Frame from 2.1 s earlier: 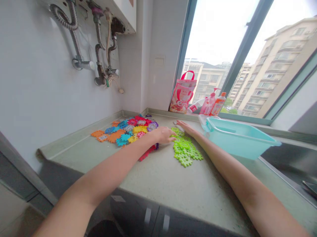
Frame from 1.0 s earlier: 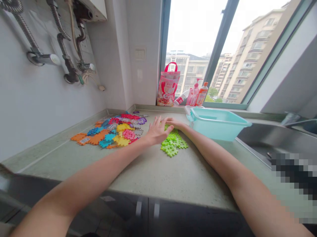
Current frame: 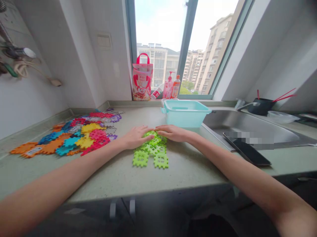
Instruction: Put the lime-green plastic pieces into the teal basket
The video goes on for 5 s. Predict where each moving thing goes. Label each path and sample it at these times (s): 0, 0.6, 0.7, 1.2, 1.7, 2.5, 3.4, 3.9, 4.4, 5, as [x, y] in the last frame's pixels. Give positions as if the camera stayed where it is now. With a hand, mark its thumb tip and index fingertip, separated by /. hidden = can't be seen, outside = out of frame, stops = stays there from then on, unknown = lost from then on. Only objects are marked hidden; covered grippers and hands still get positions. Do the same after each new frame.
stack of lime-green plastic pieces: hidden [143, 128] [139, 129] [138, 131] [134, 127] [142, 136] [147, 132] [145, 130] [141, 131] [141, 131]
left hand: [155, 137]/[154, 130] [148, 132]/[144, 127] [144, 132]/[141, 126] [137, 137]/[142, 129] [134, 132]/[134, 124] [142, 142]/[148, 133] [149, 137]/[150, 129] [147, 135]/[147, 127] [143, 136]/[144, 126] [150, 154]/[151, 145]
right hand: [158, 134]/[153, 132] [162, 136]/[157, 133] [163, 136]/[157, 133] [169, 133]/[160, 130] [165, 135]/[164, 134] [163, 143]/[158, 137] [161, 137]/[156, 131] [158, 143]/[156, 137] [161, 139]/[157, 133] [163, 136]/[159, 130]

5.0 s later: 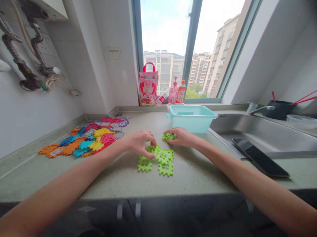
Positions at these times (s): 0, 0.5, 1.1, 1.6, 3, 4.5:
left hand: [155, 159]/[156, 150] [143, 135]/[141, 130] [143, 137]/[140, 131] [154, 138]/[151, 131] [150, 133]/[150, 126] [151, 138]/[149, 131]

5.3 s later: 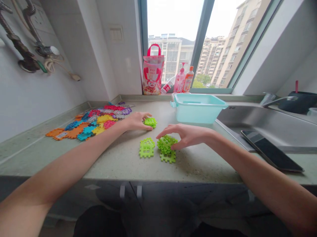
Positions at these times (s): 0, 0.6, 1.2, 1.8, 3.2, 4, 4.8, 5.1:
stack of lime-green plastic pieces: [167, 144] [166, 135] [169, 132] stops
lime-green square window piece: [168, 157] [168, 157] [168, 157] [168, 157] [168, 157] [168, 157] [172, 129] [174, 121]
lime-green square window piece: [147, 152] [147, 152] [147, 152] [147, 152] [152, 143] [148, 121] hidden hidden
lime-green triangular piece: [148, 143] [148, 143] [148, 143] [148, 143] [148, 143] [148, 143] [145, 123] [142, 116]
left hand: [153, 130]/[152, 117] [152, 128]/[152, 119] [150, 129]/[151, 119] [149, 123]/[150, 112] [153, 148]/[157, 133] [151, 122]/[150, 113] [152, 132]/[154, 125] [148, 120]/[148, 114]
right hand: [173, 148]/[157, 139] [168, 142]/[159, 130] [168, 137]/[164, 133] [175, 143]/[168, 137] [186, 138]/[185, 133] [172, 127]/[169, 122] [170, 138]/[167, 131] [172, 126]/[172, 120]

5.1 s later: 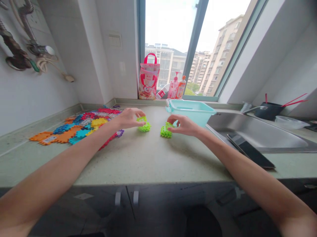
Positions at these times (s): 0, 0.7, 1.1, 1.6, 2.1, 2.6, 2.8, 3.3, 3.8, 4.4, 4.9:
stack of lime-green plastic pieces: [166, 133] [166, 131] [167, 132] [165, 132] [165, 132] [166, 132] [166, 131] [166, 130] [171, 127] [166, 130] [170, 125]
left hand: [146, 123]/[144, 118] [153, 135]/[151, 123] [152, 131]/[150, 124] [152, 131]/[151, 124] [152, 131]/[151, 125] [153, 131]/[154, 124] [152, 131]/[154, 124] [152, 132]/[152, 127] [151, 132]/[151, 128] [150, 130]/[151, 126] [149, 130]/[151, 124]
right hand: [168, 129]/[168, 124] [162, 139]/[158, 123] [170, 137]/[164, 121] [173, 128]/[169, 119] [180, 132]/[175, 126] [165, 134]/[162, 125] [165, 136]/[160, 122] [161, 134]/[159, 130] [166, 130]/[164, 126] [162, 134]/[160, 127] [168, 127]/[163, 121]

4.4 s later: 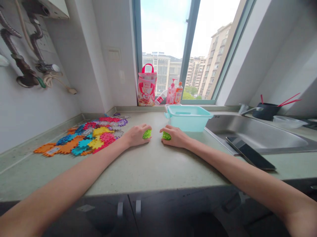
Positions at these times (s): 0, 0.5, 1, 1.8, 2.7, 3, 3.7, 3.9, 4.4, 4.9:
stack of lime-green plastic pieces: [147, 134] [146, 133] [147, 133] [147, 133] [152, 120] [183, 96] [182, 128] stops
stack of lime-green plastic pieces: [166, 136] [170, 131] [202, 106] [182, 129] stops
left hand: [150, 137]/[151, 132] [149, 137]/[151, 130] [150, 137]/[151, 131] [150, 137]/[152, 132] [157, 123]/[159, 117] [186, 102]/[184, 95] unknown
right hand: [163, 140]/[160, 134] [168, 133]/[163, 127] [198, 107]/[200, 100] [192, 111]/[192, 112] [194, 107]/[194, 110] [202, 105]/[200, 102] [209, 104]/[207, 98] [203, 105]/[198, 98] [156, 148]/[153, 135] [155, 148]/[154, 135]

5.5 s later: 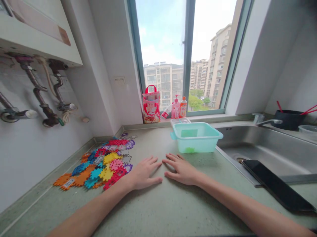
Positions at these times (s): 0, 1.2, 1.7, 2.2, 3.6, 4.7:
pile of multicolored plastic pieces: [99, 165] [99, 165] [99, 165] [99, 165] [111, 168] [95, 171]
right hand: [165, 173]/[162, 160] [172, 171]/[167, 166] [173, 173]/[167, 167] [170, 172]/[163, 167] [130, 140]/[131, 141] [102, 152]/[108, 147]

